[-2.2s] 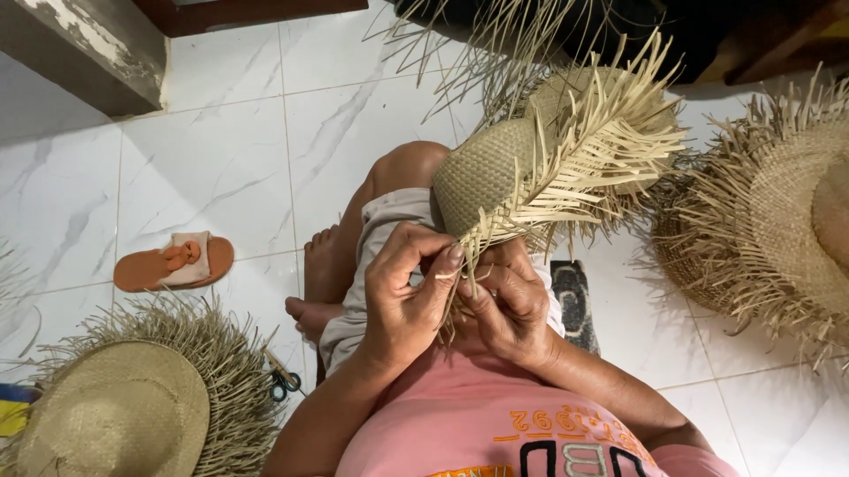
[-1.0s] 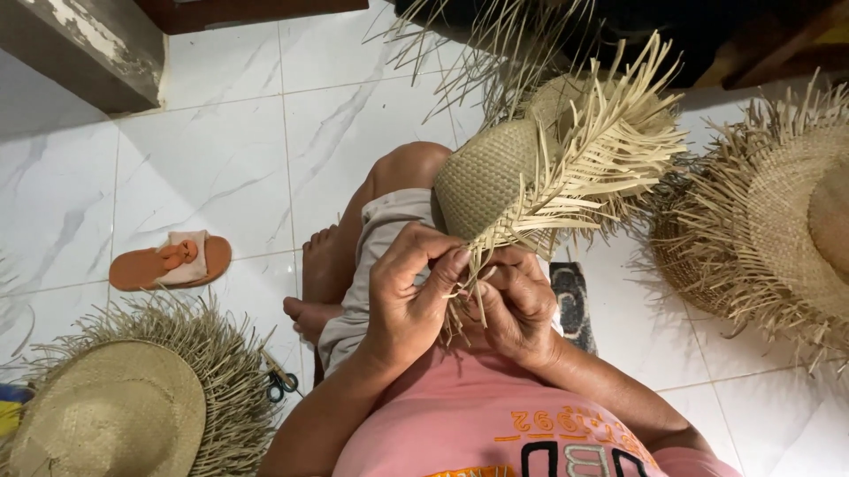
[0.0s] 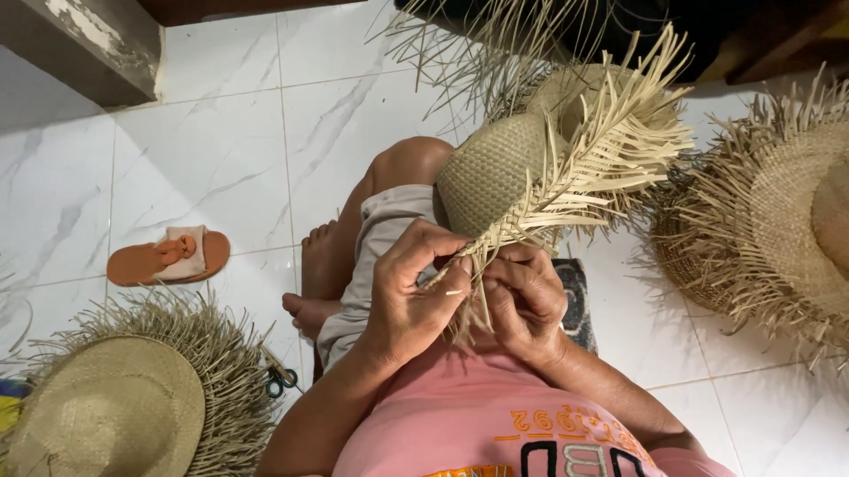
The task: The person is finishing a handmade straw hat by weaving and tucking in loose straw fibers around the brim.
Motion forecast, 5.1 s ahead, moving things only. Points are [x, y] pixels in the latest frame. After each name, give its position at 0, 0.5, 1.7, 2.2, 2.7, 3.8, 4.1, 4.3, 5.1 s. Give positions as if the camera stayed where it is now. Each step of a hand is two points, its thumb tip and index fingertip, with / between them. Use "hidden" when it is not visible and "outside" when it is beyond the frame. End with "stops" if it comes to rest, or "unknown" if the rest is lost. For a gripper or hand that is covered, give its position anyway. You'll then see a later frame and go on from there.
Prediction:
left hand: [468, 261]/[476, 247] [468, 264]/[478, 250] [472, 265]/[478, 248] [477, 263]/[480, 248] [477, 263]/[482, 250] [482, 263]/[486, 252] [477, 262]/[484, 256] [474, 259]/[481, 254] [509, 231]/[497, 229]
right hand: [488, 281]/[484, 269] [487, 279]/[487, 249] [483, 279]/[497, 274] [487, 275]/[489, 271] [496, 274]/[497, 268] [490, 300]/[493, 288] [481, 298]/[479, 288] [476, 295]/[472, 295] [463, 297]/[472, 286]

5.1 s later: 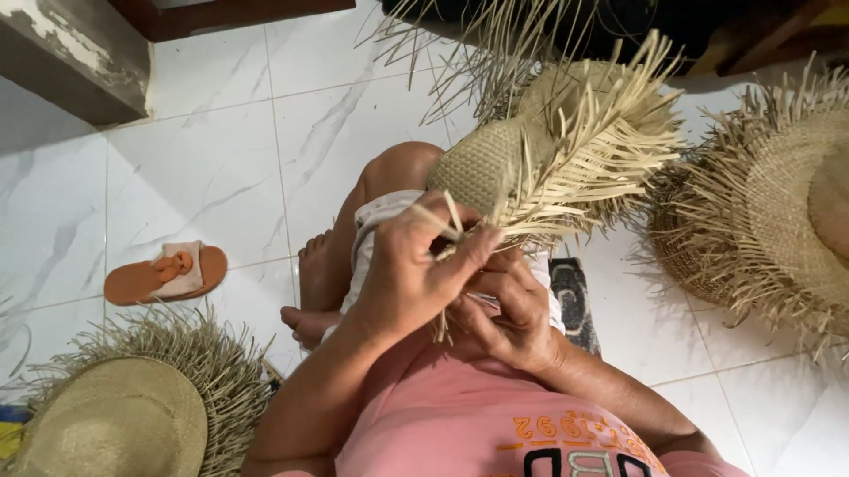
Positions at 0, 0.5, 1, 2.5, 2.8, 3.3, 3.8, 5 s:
left hand: [493, 233]/[481, 232] [476, 188]/[514, 200] [494, 259]/[502, 244] [473, 257]/[481, 250] [485, 266]/[483, 255] [490, 261]/[485, 256] [486, 271]/[492, 262] [470, 243]/[476, 258]
right hand: [453, 300]/[461, 289] [502, 274]/[518, 254] [520, 273]/[524, 261] [505, 281]/[490, 284] [482, 283]/[499, 269] [487, 302]/[487, 292] [487, 298]/[492, 286] [488, 286]/[475, 287]

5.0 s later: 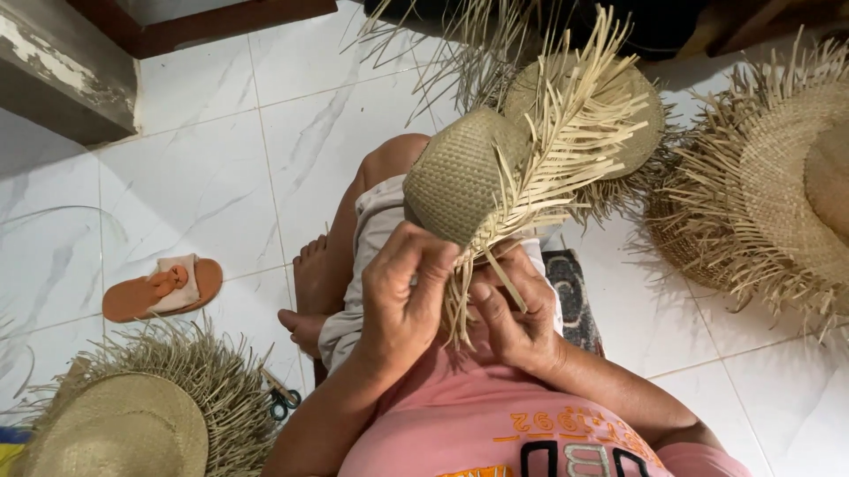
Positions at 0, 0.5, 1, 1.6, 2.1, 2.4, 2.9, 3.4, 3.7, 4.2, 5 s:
small fringed straw hat: [513, 164] [515, 158] [515, 160] [515, 147] [506, 166] [505, 168] [507, 169] [518, 166] [511, 167] [513, 149] [486, 167]
left hand: [453, 245]/[461, 260] [446, 247]/[451, 226] [445, 244]/[449, 233] [447, 255]/[451, 250] [426, 168]/[429, 214] [443, 153]/[451, 139] [471, 239]/[481, 224] [457, 256]/[458, 230] [442, 225]/[443, 204] [491, 265]/[486, 205] [439, 243]/[436, 204]
right hand: [477, 287]/[464, 289] [479, 272]/[475, 265] [471, 270]/[467, 263] [509, 216]/[494, 214] [514, 242]/[490, 226] [477, 229]/[465, 213] [511, 212]/[499, 220] [516, 179]/[499, 204] [496, 201]/[478, 199] [560, 177]/[541, 168] [518, 284]/[515, 277]

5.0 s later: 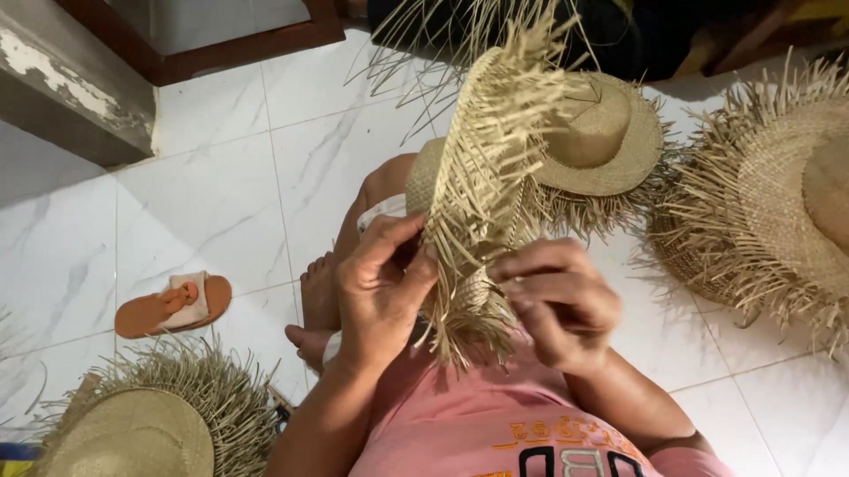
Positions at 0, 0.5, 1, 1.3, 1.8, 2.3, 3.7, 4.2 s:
left hand: [435, 252]/[432, 214] [441, 295]/[434, 250] [440, 267]/[439, 258] [436, 268]/[435, 266] [432, 268]/[435, 253] [427, 265]/[441, 252] [439, 263]/[445, 254] [436, 249]/[430, 265]
right hand: [513, 292]/[510, 286] [475, 306]/[474, 297] [458, 305]/[460, 298] [449, 303]/[453, 301] [458, 291]/[461, 279] [451, 287]/[459, 269] [463, 294]/[459, 287] [450, 300]/[449, 300]

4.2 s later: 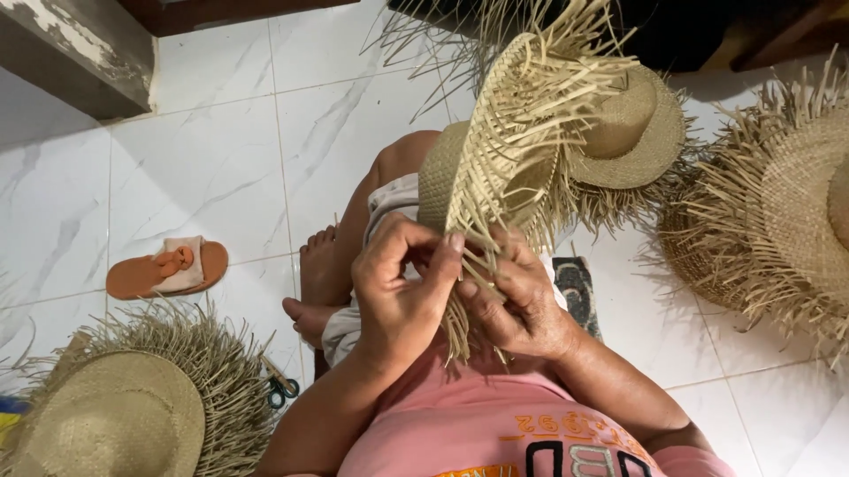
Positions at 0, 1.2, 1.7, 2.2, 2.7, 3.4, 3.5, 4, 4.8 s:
left hand: [459, 234]/[451, 250] [449, 258]/[451, 236] [451, 247]/[453, 238] [445, 242]/[448, 242] [435, 216]/[439, 226] [441, 238]/[447, 222] [441, 239]/[447, 223] [445, 239]/[448, 230] [414, 218]/[435, 234]
right hand: [465, 287]/[463, 287] [461, 270]/[456, 262] [466, 268]/[458, 264] [471, 266]/[468, 274] [458, 262]/[472, 255] [463, 259]/[455, 250] [459, 262]/[452, 252] [465, 258]/[457, 256] [470, 250]/[476, 250]

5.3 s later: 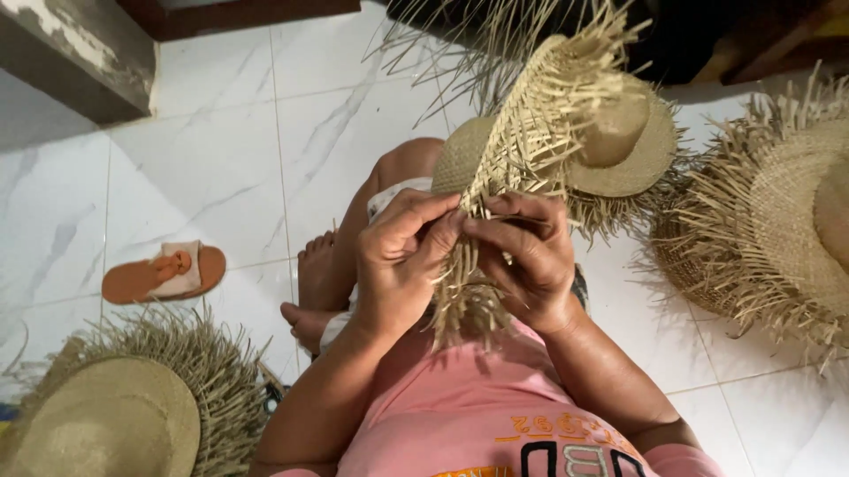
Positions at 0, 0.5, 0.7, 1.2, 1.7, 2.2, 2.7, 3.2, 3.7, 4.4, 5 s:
left hand: [461, 218]/[461, 199] [464, 214]/[469, 207] [461, 213]/[466, 209] [453, 212]/[457, 213] [427, 196]/[443, 218] [446, 217]/[453, 212] [452, 208]/[456, 206] [453, 196]/[456, 199] [461, 219]/[467, 215] [466, 221]/[467, 222] [444, 204]/[459, 217]
right hand: [472, 239]/[472, 225] [481, 248]/[471, 233] [478, 249]/[468, 238] [464, 255]/[457, 250] [454, 257]/[464, 244] [469, 247]/[461, 233] [466, 245]/[458, 237] [465, 240]/[466, 243] [474, 242]/[466, 229] [482, 251]/[476, 250] [471, 252]/[487, 251]

